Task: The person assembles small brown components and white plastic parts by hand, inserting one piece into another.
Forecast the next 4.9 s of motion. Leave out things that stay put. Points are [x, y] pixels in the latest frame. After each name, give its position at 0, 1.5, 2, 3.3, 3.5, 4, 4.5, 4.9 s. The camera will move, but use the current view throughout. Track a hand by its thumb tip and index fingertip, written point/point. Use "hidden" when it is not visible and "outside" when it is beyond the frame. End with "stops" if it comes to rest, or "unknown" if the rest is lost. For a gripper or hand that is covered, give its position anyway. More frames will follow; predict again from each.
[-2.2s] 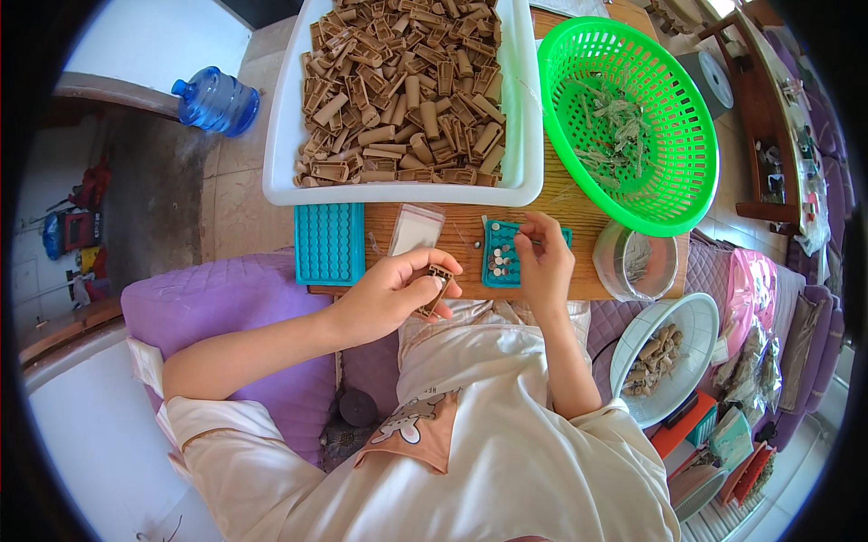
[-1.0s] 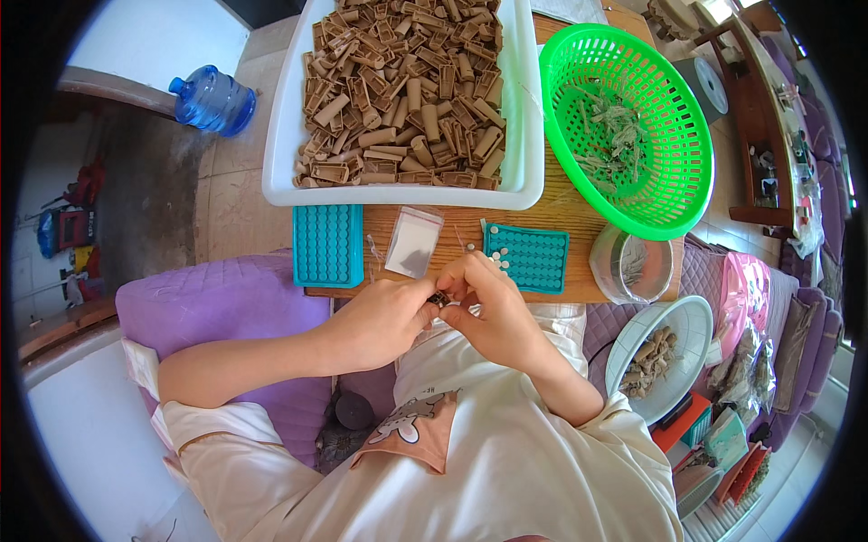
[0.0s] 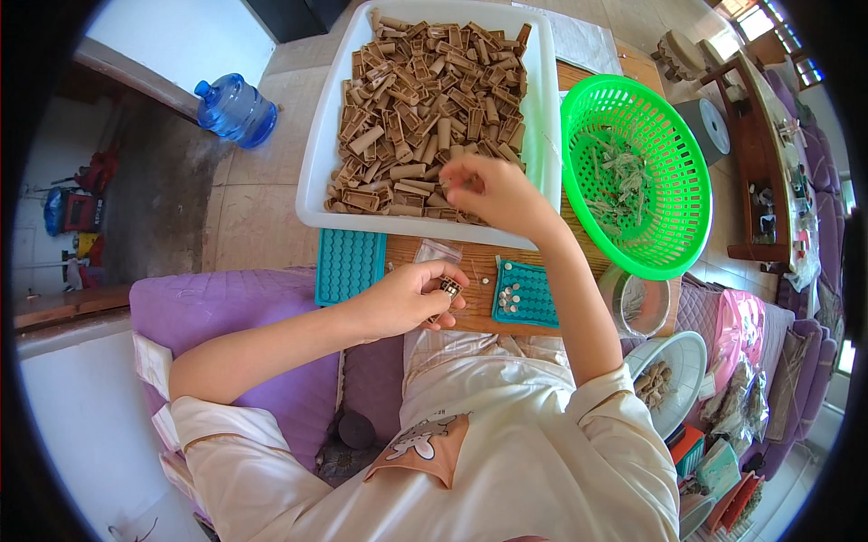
brown half shell with batteries and light wire: [449, 287] [443, 285] [445, 284] [447, 240] [458, 246] [464, 243] [467, 252] [461, 290]
brown half shell cover: hidden hidden [473, 114] [592, 252] [556, 257] [489, 246] [478, 254] [470, 293]
left hand: [449, 297]/[463, 286] [444, 297]/[456, 284] [448, 298]/[458, 284] [440, 239]/[453, 214] [455, 254]/[462, 220] [468, 266]/[469, 220] [470, 274]/[471, 231] [486, 317]/[482, 275]
right hand: [451, 199]/[443, 178] [478, 123]/[475, 103] [482, 130]/[470, 107] [594, 249]/[575, 249] [570, 256]/[537, 251] [487, 264]/[474, 241] [461, 274]/[464, 256] [424, 308]/[423, 295]

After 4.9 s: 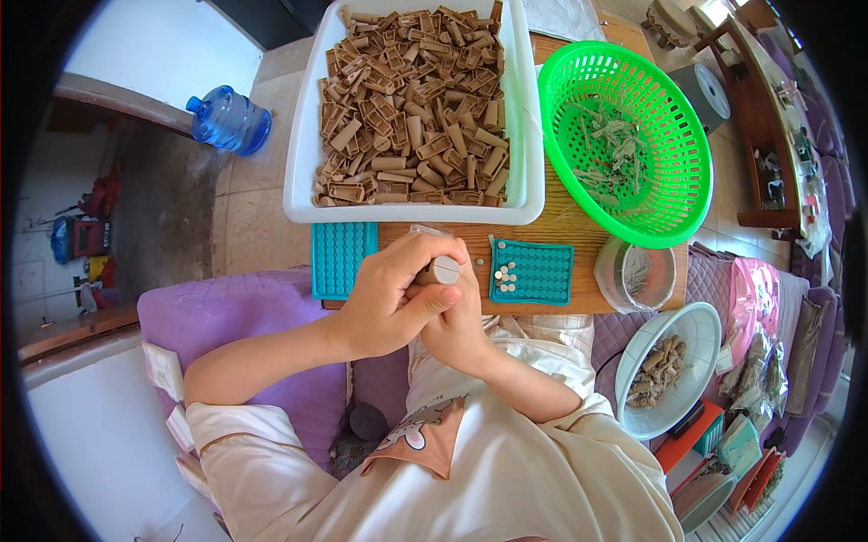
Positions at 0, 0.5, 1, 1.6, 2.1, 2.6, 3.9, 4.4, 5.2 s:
brown half shell with batteries and light wire: [439, 270] [438, 266] [450, 277] [455, 291] [460, 317] [460, 315] [450, 309] [446, 308] [441, 278]
brown half shell cover: [449, 272] [448, 268] [458, 280] [462, 293] [465, 321] [465, 317] [455, 310] [451, 310] [447, 279]
left hand: [463, 294]/[458, 252] [461, 298]/[457, 264] [447, 272]/[466, 256] [452, 273]/[469, 268] [459, 298]/[477, 296] [454, 290]/[474, 293] [444, 283]/[469, 293] [439, 284]/[462, 294] [443, 269]/[455, 268]
right hand: [408, 291]/[405, 278] [413, 290]/[410, 279] [478, 304]/[469, 294] [635, 262]/[636, 256] [642, 259]/[639, 253] [639, 261]/[635, 254] [472, 292]/[475, 289] [465, 297]/[470, 293] [467, 287]/[466, 284]

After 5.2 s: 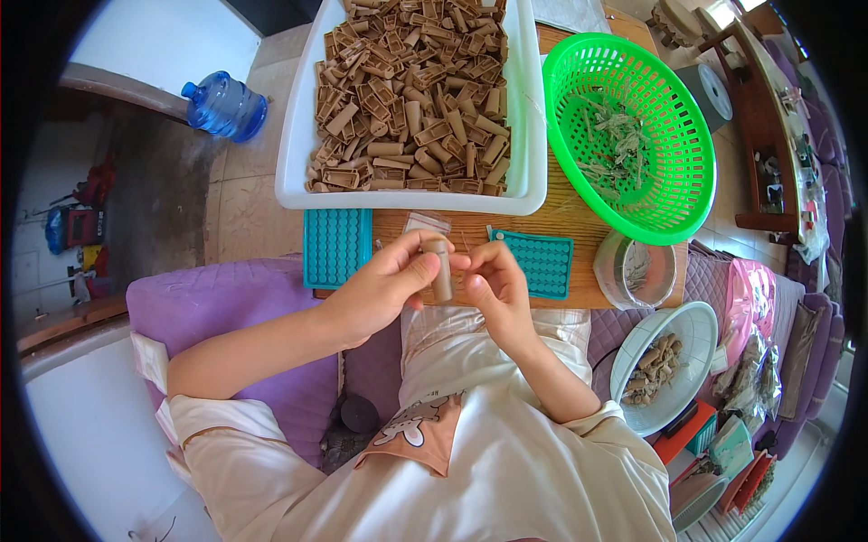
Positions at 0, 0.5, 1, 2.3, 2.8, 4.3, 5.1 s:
brown half shell with batteries and light wire: [437, 268] [502, 264] [699, 339] hidden hidden hidden hidden
brown half shell cover: [443, 270] [511, 266] [701, 340] hidden hidden hidden hidden
brown half shell housing: hidden hidden hidden [438, 217] [456, 253] [435, 246] [462, 247]
LED wire bundle with switch: hidden hidden hidden [653, 135] [638, 179] [499, 268] [470, 291]
left hand: [440, 259]/[452, 258] [442, 253]/[449, 224] [437, 132]/[433, 110] [423, 221]/[438, 206] [445, 261]/[463, 244] [441, 236]/[471, 228] [468, 266]/[481, 229]
right hand: [464, 278]/[463, 275] [502, 294]/[493, 297] [691, 344]/[695, 340] [696, 152]/[696, 139] [697, 188]/[698, 150] [499, 280]/[513, 261] [475, 268]/[484, 257]

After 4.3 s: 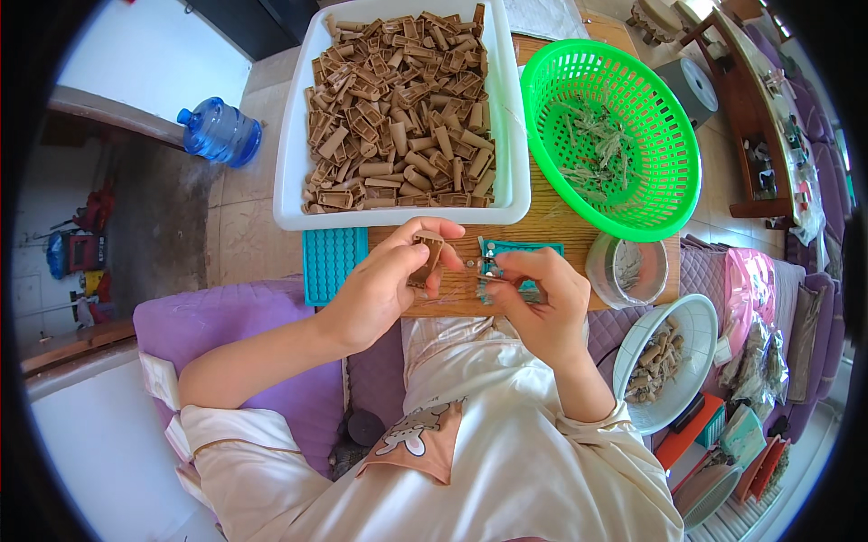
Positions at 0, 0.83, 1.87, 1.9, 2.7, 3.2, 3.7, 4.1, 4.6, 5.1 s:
brown half shell housing: [425, 257] [449, 257] [421, 231] [422, 231] [442, 252] [435, 249] [433, 246] [449, 267] [439, 281] [433, 265]
LED wire bundle with switch: [487, 275] [460, 298] [428, 295] [431, 293] [425, 290] [422, 288] [419, 289] [425, 300] stops
left hand: [429, 248]/[458, 239] [455, 274]/[467, 239] [411, 215]/[431, 197] [409, 214]/[433, 199] [446, 264]/[454, 241] [439, 236]/[447, 223] [436, 232]/[445, 222] [456, 267]/[467, 247] [450, 273]/[460, 260] [440, 255]/[455, 251]
right hand: [488, 287]/[499, 268] [464, 277]/[471, 266] [440, 272]/[444, 247] [439, 272]/[443, 248] [434, 269]/[436, 233] [512, 265]/[514, 254] [508, 268]/[501, 256] [506, 265]/[509, 248] [464, 272]/[461, 260] [471, 263]/[471, 260]

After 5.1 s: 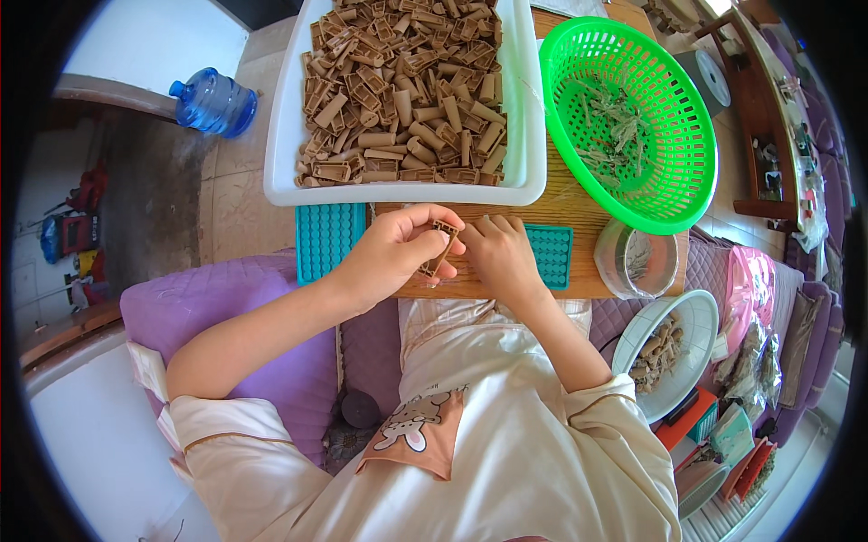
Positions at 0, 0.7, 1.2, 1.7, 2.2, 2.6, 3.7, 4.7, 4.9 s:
brown half shell housing: [437, 248] [459, 254] [467, 277] [488, 309] [471, 301] [466, 302] [471, 281] [463, 290] [464, 310]
LED wire bundle with switch: [431, 282] hidden hidden [504, 316] [490, 312] [486, 311] [477, 307] hidden hidden
silver button battery: hidden [484, 260] [475, 282] hidden hidden hidden hidden hidden hidden
silver button battery: [497, 226] [497, 226] [497, 226] [497, 226] [497, 226] [494, 239] [483, 286] hidden hidden
left hand: [446, 237]/[461, 233] [465, 258]/[479, 242] [468, 292]/[480, 270] [481, 327]/[499, 292] [473, 315]/[483, 305] [468, 311]/[478, 309] [473, 296]/[482, 273] [464, 303]/[479, 279] [465, 319]/[480, 298]
right hand: [475, 244]/[476, 240] [492, 264]/[496, 253] [476, 294]/[486, 290] [497, 320]/[522, 320] [506, 291]/[508, 282] [507, 233]/[500, 221] [487, 288]/[500, 280] [477, 298]/[489, 297] [480, 320]/[487, 315]

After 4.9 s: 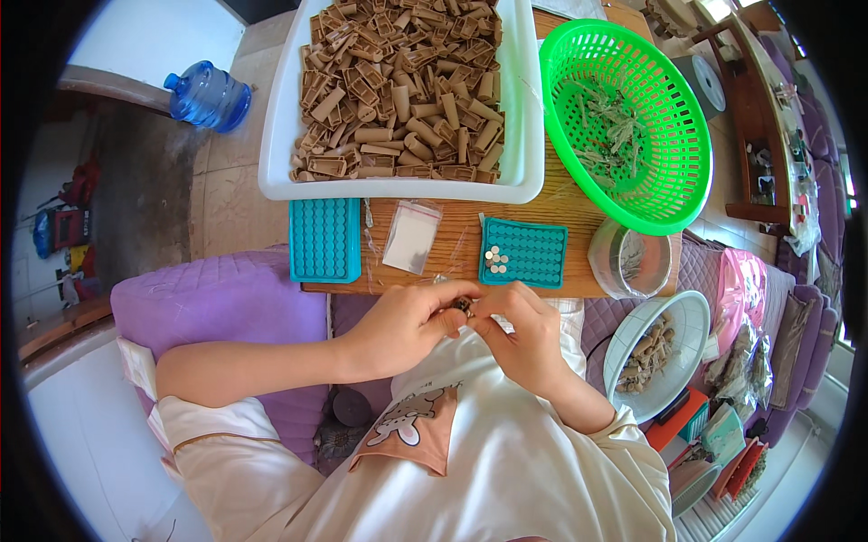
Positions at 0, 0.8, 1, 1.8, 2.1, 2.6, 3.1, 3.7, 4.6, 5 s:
brown half shell housing: [461, 306] [475, 344] [476, 324] [469, 322] [465, 316] [467, 322] [466, 319] [464, 302] [434, 223] [436, 210]
brown half shell cover: hidden hidden hidden hidden hidden hidden hidden [465, 109] [540, 182] [534, 188]
left hand: [462, 316]/[477, 295] [479, 356]/[489, 339] [492, 338]/[499, 330] [474, 351]/[483, 335] [471, 343]/[480, 325] [474, 346]/[481, 332] [474, 343]/[480, 328] [473, 326]/[480, 311] [428, 204]/[446, 193] [430, 197]/[446, 180]
right hand: [477, 317]/[485, 312] [474, 362]/[453, 320] [477, 341]/[459, 288] [385, 109]/[381, 89] [371, 135]/[355, 122] [437, 91]/[412, 77] [354, 142]/[349, 135] [483, 118]/[466, 98] [550, 193]/[545, 167] [542, 202]/[546, 176]

